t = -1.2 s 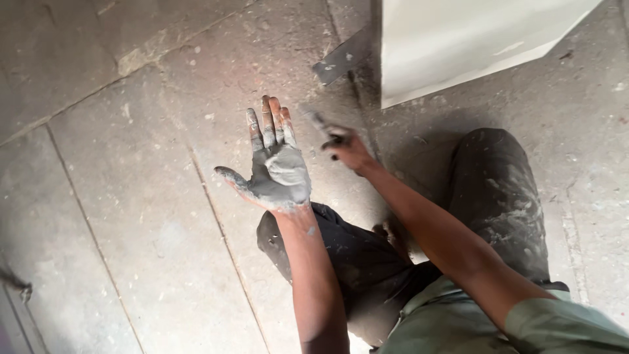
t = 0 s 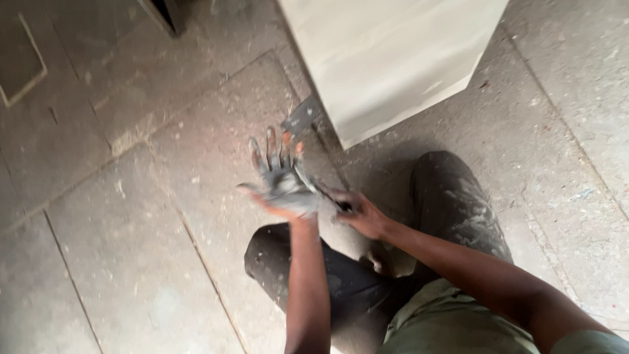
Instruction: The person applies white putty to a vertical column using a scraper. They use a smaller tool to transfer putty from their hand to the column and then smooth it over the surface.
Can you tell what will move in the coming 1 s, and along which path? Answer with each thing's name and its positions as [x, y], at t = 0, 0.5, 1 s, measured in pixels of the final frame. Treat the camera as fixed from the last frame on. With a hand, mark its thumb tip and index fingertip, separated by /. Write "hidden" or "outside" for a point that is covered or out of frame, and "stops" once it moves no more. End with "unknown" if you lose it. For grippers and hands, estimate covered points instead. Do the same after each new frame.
putty-coated metal scraper: [314, 187] [489, 67] [423, 89]
lump of grey putty: [287, 183] [255, 209] [227, 312]
left hand: [240, 190]/[252, 140] [186, 206]/[223, 155] [176, 261]/[207, 206]
right hand: [337, 222]/[323, 191] [493, 95]/[494, 74] [429, 104]/[423, 101]

